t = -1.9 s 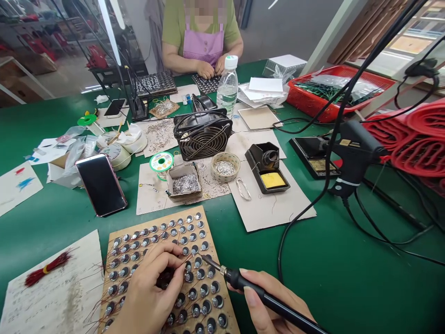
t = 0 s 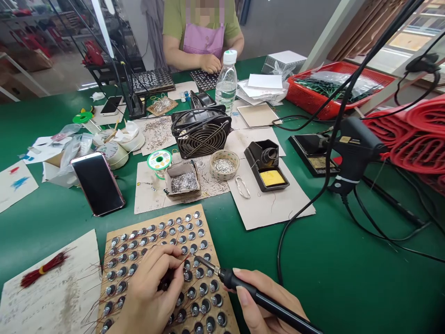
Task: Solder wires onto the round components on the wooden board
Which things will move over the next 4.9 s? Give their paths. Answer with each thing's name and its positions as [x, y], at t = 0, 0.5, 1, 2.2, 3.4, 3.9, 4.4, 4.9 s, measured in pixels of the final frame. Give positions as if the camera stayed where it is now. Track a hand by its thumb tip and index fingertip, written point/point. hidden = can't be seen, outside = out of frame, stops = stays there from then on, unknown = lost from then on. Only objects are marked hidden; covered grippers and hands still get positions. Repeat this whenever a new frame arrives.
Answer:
black soldering iron: [258, 297] [261, 296] [283, 291] [266, 274] [254, 271] [258, 271] [280, 264] [265, 253]
small bunch of thin red wires: [170, 276] [170, 275] [135, 282] [167, 257] [166, 257] [166, 256] [142, 261] [166, 245]
left hand: [177, 266]/[180, 273] [177, 265]/[180, 271] [144, 286]/[140, 290] [176, 248]/[178, 255] [174, 249]/[176, 256] [175, 249]/[177, 255] [154, 260]/[154, 260] [178, 236]/[181, 241]
right hand: [242, 286]/[237, 273] [247, 285]/[241, 272] [258, 280]/[254, 267] [244, 265]/[240, 253] [236, 263]/[233, 252] [240, 262]/[237, 250] [254, 256]/[248, 243] [242, 246]/[237, 236]

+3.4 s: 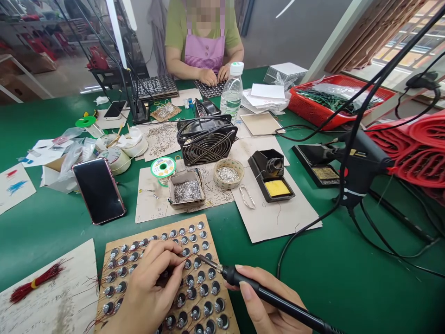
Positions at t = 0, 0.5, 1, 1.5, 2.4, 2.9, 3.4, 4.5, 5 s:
black soldering iron: [263, 292] [268, 293] [292, 286] [275, 272] [261, 275] [259, 274] [266, 274] [273, 261] [267, 261]
small bunch of thin red wires: [168, 272] [168, 272] [142, 277] [168, 259] [168, 260] [167, 260] [168, 260] [176, 241] [176, 240]
left hand: [177, 263]/[179, 272] [177, 263]/[180, 270] [155, 277]/[155, 276] [181, 249]/[184, 254] [181, 249]/[179, 261] [180, 248]/[179, 260] [179, 251]/[179, 260] [187, 232]/[188, 240] [186, 232]/[188, 240]
right hand: [243, 282]/[240, 269] [248, 282]/[245, 268] [263, 275]/[257, 261] [249, 263]/[244, 252] [240, 268]/[235, 253] [237, 268]/[233, 254] [243, 266]/[239, 251] [248, 252]/[244, 240] [243, 253]/[239, 240]

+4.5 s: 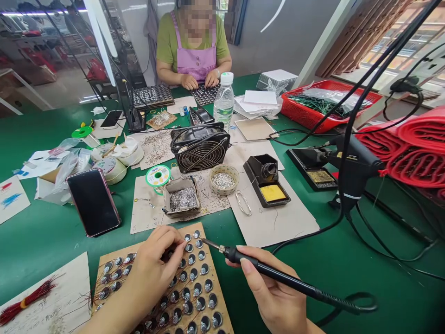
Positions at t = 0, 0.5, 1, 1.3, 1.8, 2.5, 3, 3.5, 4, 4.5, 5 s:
black soldering iron: [268, 271] [262, 271] [264, 270] [262, 270] [261, 271] [262, 270] [265, 269] [273, 270] [274, 270] [271, 266] [262, 259]
small bunch of thin red wires: [170, 251] [171, 251] [170, 251] [171, 251] [171, 252] [171, 252] [172, 250] [177, 245] [175, 246] [178, 242] [178, 240]
left hand: [181, 242]/[183, 250] [181, 242]/[183, 250] [181, 242]/[183, 249] [181, 242]/[183, 250] [181, 243]/[182, 251] [181, 242]/[183, 250] [181, 243]/[182, 249] [187, 239]/[186, 244] [184, 240]/[184, 247] [189, 235]/[189, 242] [189, 234]/[189, 243]
right hand: [243, 262]/[238, 249] [238, 262]/[233, 249] [240, 262]/[236, 248] [239, 262]/[234, 249] [237, 261]/[231, 249] [239, 261]/[233, 249] [242, 260]/[239, 247] [249, 260]/[244, 248] [248, 260]/[244, 249] [247, 258]/[242, 246] [241, 252]/[236, 242]

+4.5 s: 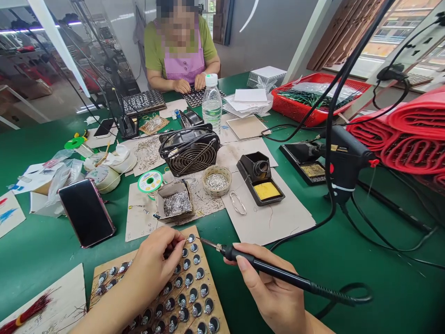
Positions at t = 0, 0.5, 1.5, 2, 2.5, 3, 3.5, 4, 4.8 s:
black soldering iron: [263, 266] [253, 259] [253, 258] [258, 263] [250, 278] [241, 281] stops
small bunch of thin red wires: [172, 247] [172, 245] [171, 246] [163, 264] [163, 269] stops
left hand: [182, 240]/[184, 246] [183, 238]/[184, 247] [182, 239]/[184, 248] [171, 257]/[169, 263] [171, 257]/[171, 266] stops
right hand: [239, 259]/[233, 248] [233, 254]/[228, 243] [232, 253]/[227, 242] [236, 256]/[230, 245] [230, 273]/[223, 258] [225, 278]/[216, 264] stops

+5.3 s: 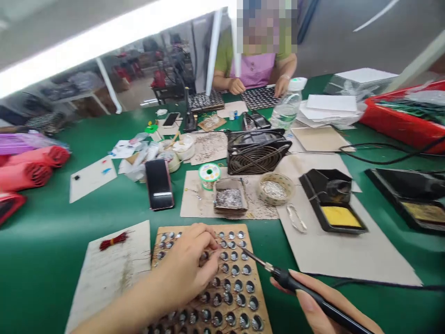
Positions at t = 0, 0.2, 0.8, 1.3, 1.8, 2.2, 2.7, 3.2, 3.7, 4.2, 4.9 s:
black soldering iron: [311, 297] [320, 304] [356, 332] [345, 326] [321, 317] [317, 315] [326, 317] [328, 317] [327, 311] [321, 309] [366, 331]
small bunch of thin red wires: [207, 253] [136, 239] [213, 265] [213, 259] [213, 257] [214, 257] [214, 257] [214, 257] [214, 257] [214, 257] [213, 260]
left hand: [210, 248]/[213, 253] [151, 235]/[154, 239] [220, 261]/[222, 266] [224, 252]/[222, 264] [225, 254]/[222, 266] [225, 254]/[221, 264] [224, 253]/[221, 264] [224, 253]/[220, 264] [225, 254]/[220, 265] [225, 253]/[221, 264] [220, 260]/[222, 262]

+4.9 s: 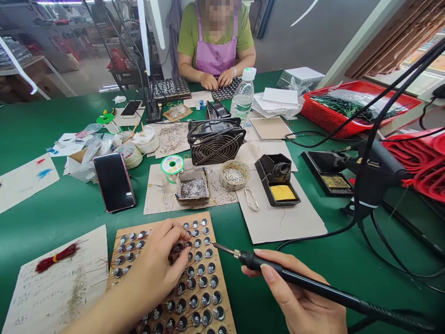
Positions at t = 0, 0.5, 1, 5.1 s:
black soldering iron: [291, 277] [276, 291] [265, 292] hidden
small bunch of thin red wires: [177, 250] [177, 269] [179, 269] [184, 277]
left hand: [184, 247]/[186, 249] [186, 258]/[188, 267] [184, 257]/[187, 267] [189, 272]/[187, 283]
right hand: [262, 268]/[256, 253] [251, 282]/[247, 268] [245, 285]/[239, 270] unknown

